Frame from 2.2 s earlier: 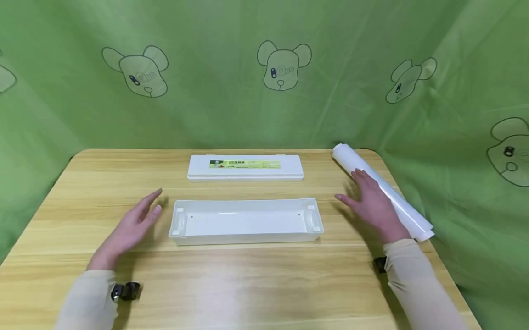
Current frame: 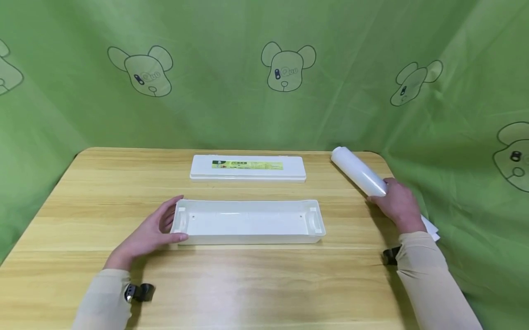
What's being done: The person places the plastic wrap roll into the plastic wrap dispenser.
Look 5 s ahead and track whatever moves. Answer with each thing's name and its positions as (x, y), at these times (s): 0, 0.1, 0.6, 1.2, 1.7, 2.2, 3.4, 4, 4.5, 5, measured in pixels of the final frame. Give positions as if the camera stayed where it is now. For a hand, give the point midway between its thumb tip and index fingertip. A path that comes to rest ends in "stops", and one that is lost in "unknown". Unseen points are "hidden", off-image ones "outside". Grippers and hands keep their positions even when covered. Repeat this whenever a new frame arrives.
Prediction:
plastic wrap roll: (381, 191) (381, 190) (378, 188) (372, 187) (364, 188) (352, 190) (331, 190) (323, 191) (319, 192) (311, 196)
right hand: (386, 191) (386, 190) (384, 188) (376, 185) (368, 186) (357, 190) (338, 189) (332, 190) (326, 191) (319, 195)

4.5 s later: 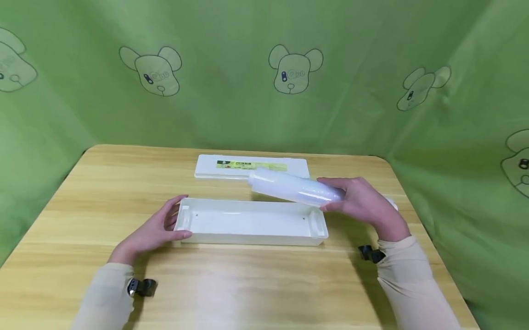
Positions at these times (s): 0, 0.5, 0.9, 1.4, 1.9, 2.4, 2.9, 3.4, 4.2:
plastic wrap roll: (323, 194) (315, 198) (309, 200) (302, 202) (293, 204) (286, 207) (276, 211) (270, 212) (254, 216)
right hand: (331, 193) (323, 197) (321, 199) (314, 201) (307, 204) (299, 206) (291, 209) (285, 210) (270, 216)

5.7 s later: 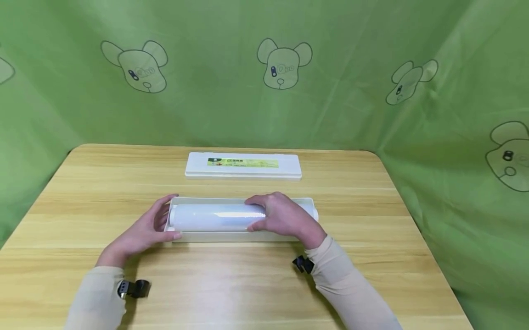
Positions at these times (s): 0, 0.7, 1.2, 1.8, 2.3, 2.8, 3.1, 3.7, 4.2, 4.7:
right hand: (260, 216) (259, 216) (259, 217) (259, 218) (259, 217) (272, 203) (287, 194) (300, 178) (305, 167) (304, 165)

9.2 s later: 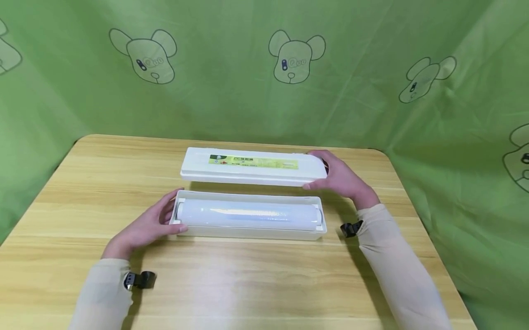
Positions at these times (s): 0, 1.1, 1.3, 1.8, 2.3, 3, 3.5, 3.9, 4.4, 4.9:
white dispenser lid with green label: (254, 165) (254, 172) (253, 173) (252, 174) (253, 177) (253, 184) (249, 190) (248, 196) (249, 202) (249, 205)
left hand: (198, 206) (192, 180) (198, 169) (205, 168) (207, 170) (208, 176) (201, 183) unknown
right hand: (318, 170) (320, 176) (320, 177) (319, 176) (321, 178) (323, 184) (320, 192) (321, 200) (322, 206) (321, 210)

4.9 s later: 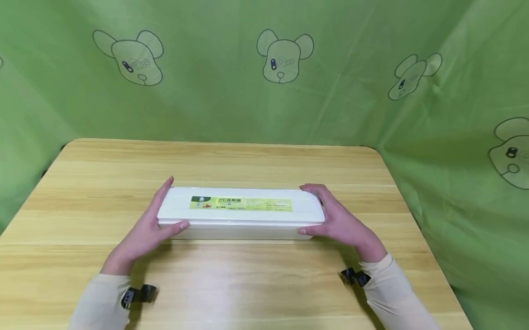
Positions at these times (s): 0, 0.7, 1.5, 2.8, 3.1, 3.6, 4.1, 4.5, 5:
right hand: (313, 208) (311, 209) (313, 209) (318, 212) (319, 213) (319, 210) (321, 203) (324, 199) (318, 205)

